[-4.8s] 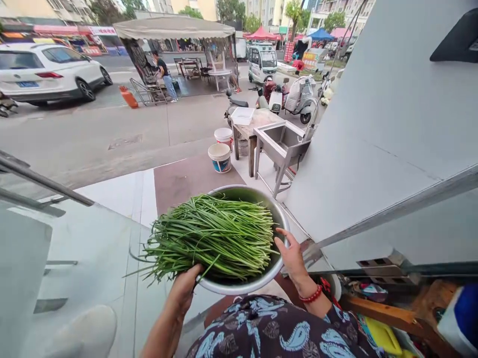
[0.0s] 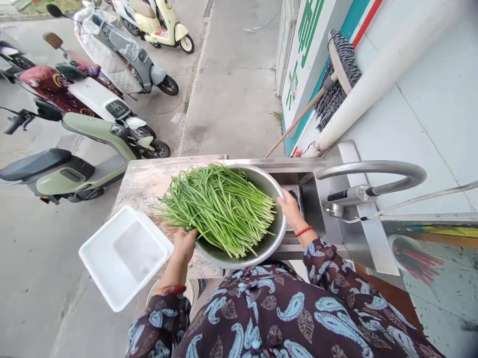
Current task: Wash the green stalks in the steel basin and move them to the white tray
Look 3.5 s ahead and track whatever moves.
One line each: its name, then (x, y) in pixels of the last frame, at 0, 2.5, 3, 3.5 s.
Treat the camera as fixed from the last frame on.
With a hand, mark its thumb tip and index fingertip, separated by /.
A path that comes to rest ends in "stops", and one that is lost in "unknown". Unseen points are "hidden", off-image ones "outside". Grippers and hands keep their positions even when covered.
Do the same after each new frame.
round steel basin: (238, 216) (203, 222) (201, 220) (185, 214)
large bunch of green stalks: (220, 209) (193, 211) (196, 207) hidden
left hand: (202, 228)/(197, 223) (178, 226)/(155, 220) (181, 212)/(179, 212) unknown
right hand: (278, 198)/(276, 189) (246, 223)/(249, 223) (235, 228)/(237, 229) (215, 226)/(220, 228)

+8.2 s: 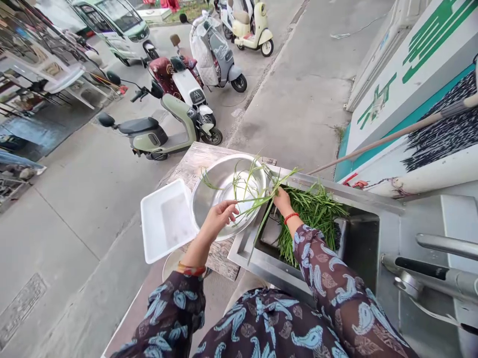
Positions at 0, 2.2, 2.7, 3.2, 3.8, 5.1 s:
small handful of green stalks: (258, 197) (240, 175) (301, 208) (290, 216) (287, 221) hidden
chrome faucet handle: (408, 285) (408, 285) (415, 284) (420, 281) (404, 273) (405, 278)
left hand: (237, 205)/(238, 204) (238, 185)/(236, 182) (304, 214)/(299, 213) (296, 226)/(288, 225) (295, 230)/(287, 228) (288, 230)/(283, 222)
right hand: (269, 189)/(270, 189) (388, 269)/(393, 255) (387, 275)/(378, 266) (400, 274)/(388, 264) (374, 263)/(369, 268) (332, 220)/(327, 217)

